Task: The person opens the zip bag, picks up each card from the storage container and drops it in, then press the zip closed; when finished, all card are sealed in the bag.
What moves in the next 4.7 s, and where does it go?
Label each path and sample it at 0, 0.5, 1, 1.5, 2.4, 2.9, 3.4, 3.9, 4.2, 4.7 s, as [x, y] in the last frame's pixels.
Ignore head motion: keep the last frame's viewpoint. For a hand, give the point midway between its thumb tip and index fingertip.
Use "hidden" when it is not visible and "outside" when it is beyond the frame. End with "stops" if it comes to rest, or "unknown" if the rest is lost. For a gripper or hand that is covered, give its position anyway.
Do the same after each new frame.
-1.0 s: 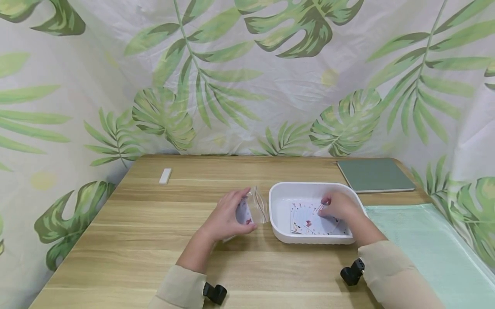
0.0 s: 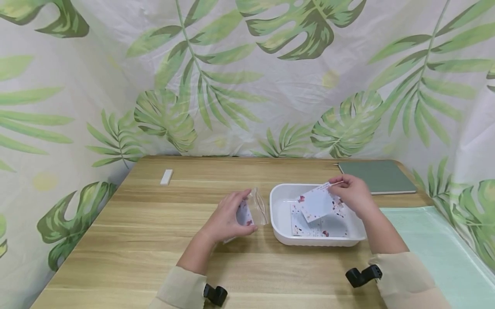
white floral card: [317, 203] [291, 197] [277, 204] [268, 207] [251, 212] hidden hidden hidden hidden hidden
right hand: [318, 185] [300, 185] [285, 191] [271, 192] [254, 204] [275, 192] [302, 194] [311, 212] stops

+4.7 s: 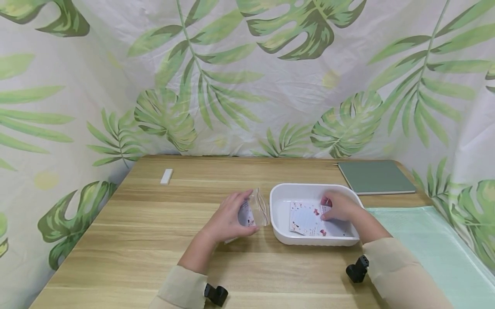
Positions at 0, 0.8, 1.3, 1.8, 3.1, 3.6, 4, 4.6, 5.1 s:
white floral card: [331, 222] [331, 217] [319, 205] [287, 196] [262, 204] [250, 208] [247, 209] hidden hidden
right hand: [311, 211] [312, 196] [311, 182] [294, 184] [270, 195] [257, 203] [257, 199] [296, 189] [308, 210]

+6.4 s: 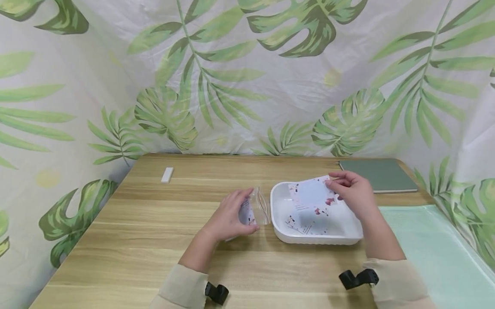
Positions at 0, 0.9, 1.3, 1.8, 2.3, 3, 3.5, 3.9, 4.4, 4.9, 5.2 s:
white floral card: [312, 194] [283, 204] [272, 206] [260, 210] [253, 212] hidden hidden hidden hidden hidden hidden
white floral card: hidden hidden hidden hidden [313, 216] [313, 216] [309, 216] [309, 217] [306, 213] [306, 207] [304, 198]
right hand: [317, 179] [289, 190] [276, 191] [264, 198] [255, 202] [294, 192] [299, 203] [298, 206] [300, 204] [305, 192] [309, 184]

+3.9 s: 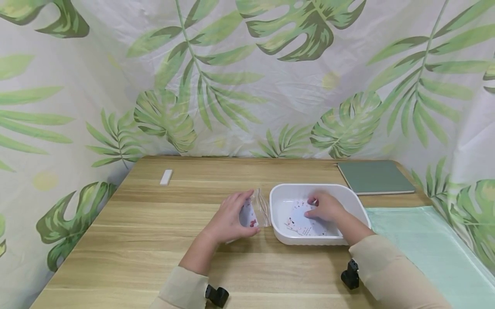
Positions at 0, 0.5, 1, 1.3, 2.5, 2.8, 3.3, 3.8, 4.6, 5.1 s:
white floral card: [309, 218] [306, 215] [305, 209] [303, 199] [274, 204] [264, 208] [256, 212] [252, 213] hidden hidden
right hand: [297, 208] [299, 205] [304, 193] [308, 186] [280, 194] [270, 197] [260, 204] [257, 204] [296, 198] [297, 211]

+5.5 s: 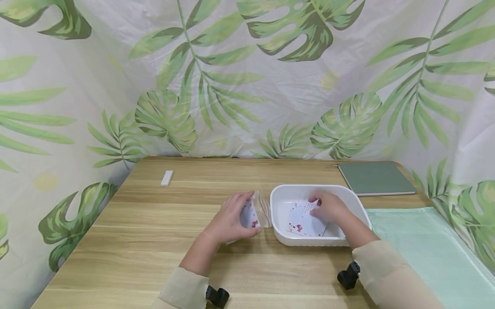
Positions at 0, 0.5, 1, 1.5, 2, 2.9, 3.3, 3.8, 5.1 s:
white floral card: [307, 219] [311, 208] [299, 194] [282, 203] [272, 208] [255, 212] [252, 213] hidden hidden
right hand: [300, 207] [306, 193] [306, 183] [292, 192] [279, 194] [256, 205] [257, 204] [286, 196] [299, 196]

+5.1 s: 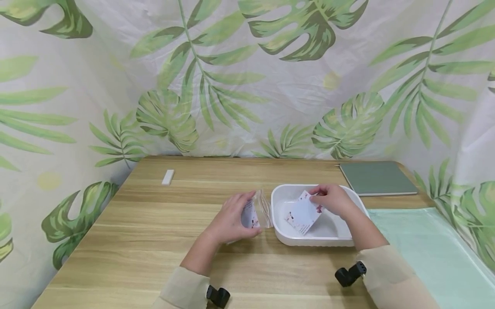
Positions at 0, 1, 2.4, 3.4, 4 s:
white floral card: [302, 213] [281, 206] [253, 214] hidden hidden
left hand: [249, 209] [249, 209] [248, 209] [235, 190] [233, 192]
right hand: [300, 196] [287, 195] [255, 205] [257, 194] [253, 190]

